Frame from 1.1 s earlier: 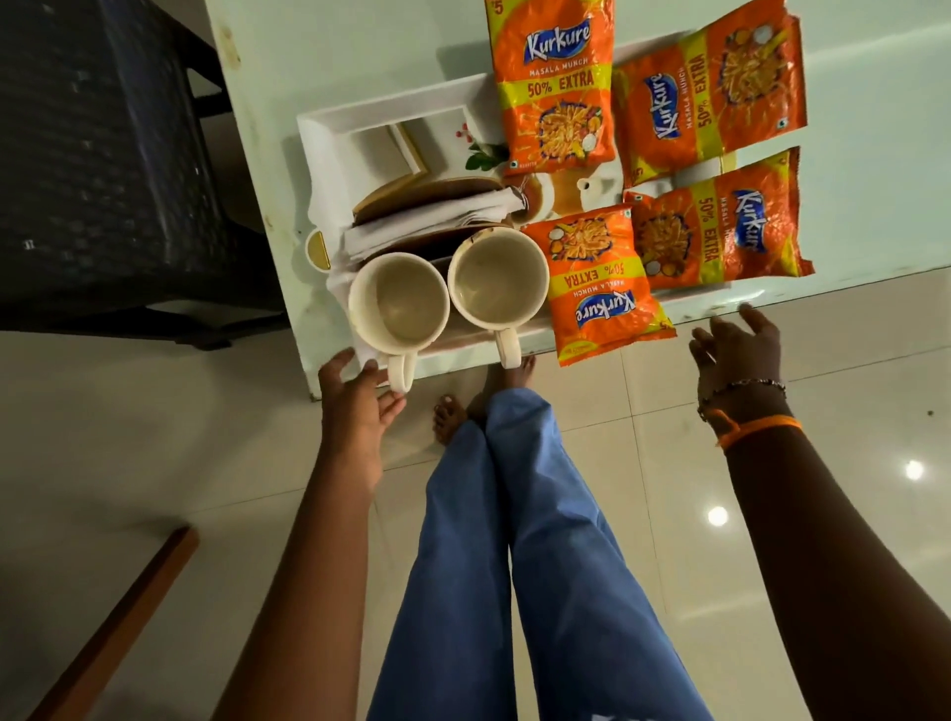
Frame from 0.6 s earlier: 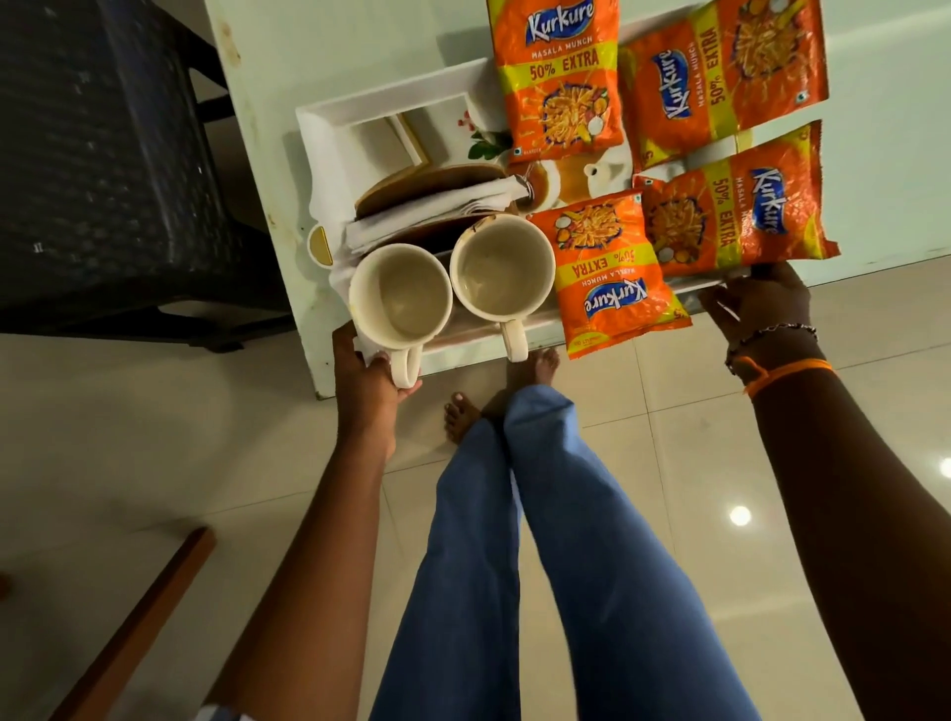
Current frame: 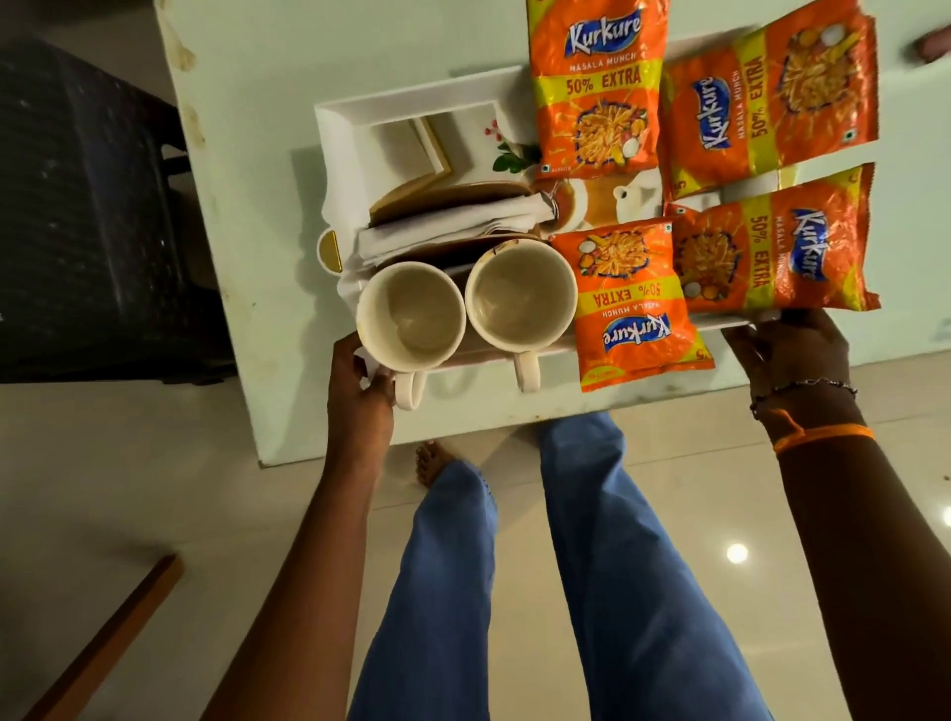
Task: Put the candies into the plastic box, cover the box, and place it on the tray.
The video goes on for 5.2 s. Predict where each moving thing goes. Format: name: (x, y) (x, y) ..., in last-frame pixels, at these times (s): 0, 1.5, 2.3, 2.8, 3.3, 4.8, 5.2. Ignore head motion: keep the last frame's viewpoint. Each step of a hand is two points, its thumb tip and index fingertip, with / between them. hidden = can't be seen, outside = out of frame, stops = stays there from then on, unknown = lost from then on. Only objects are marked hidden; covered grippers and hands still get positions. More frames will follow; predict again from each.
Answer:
white serving tray with mugs and snack packets: (547, 205) (690, 45) stops
dark red and gold wrapped candy: (932, 46) (932, 46) (932, 46) (932, 46) (932, 46) (932, 46) outside
left hand: (404, 364)/(381, 328) (881, 310)/(902, 313) outside outside outside outside outside
right hand: (755, 328)/(771, 300) outside outside outside outside outside outside

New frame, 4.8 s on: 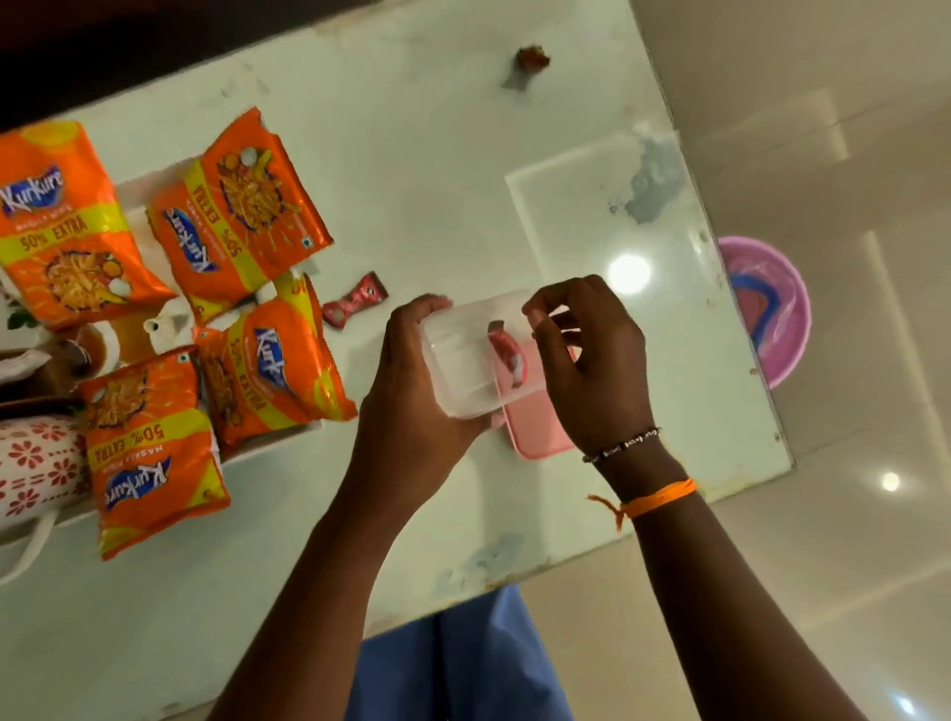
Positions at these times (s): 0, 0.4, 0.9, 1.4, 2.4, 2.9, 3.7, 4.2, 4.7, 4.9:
clear plastic box: (481, 354) (443, 287) (388, 310) (303, 430) (370, 411) (345, 464) outside outside outside outside
pink box lid: (536, 409) (536, 409) (536, 409) (536, 409) (532, 387) (507, 315) outside outside outside outside
red and white wrapped candy: (508, 354) (489, 319) (460, 332) (432, 418) (456, 386) (458, 406) hidden hidden hidden hidden
dark red and gold wrapped candy: (532, 59) (504, 139) (460, 262) (336, 408) (381, 383) (376, 427) hidden hidden hidden hidden
red wrapped candy: (354, 299) (354, 299) (354, 299) (354, 299) (438, 378) (431, 385) hidden hidden hidden hidden
left hand: (513, 418)/(447, 307) (497, 360)/(411, 255) (464, 367)/(367, 267) (402, 492)/(291, 373) (438, 456)/(340, 331) (404, 496)/(304, 339) outside outside outside outside
right hand: (540, 308)/(529, 312) (538, 101)/(503, 45) (448, 267)/(433, 271) (388, 281)/(362, 254) (495, 392)/(539, 328) (562, 302)/(554, 296) outside outside outside outside

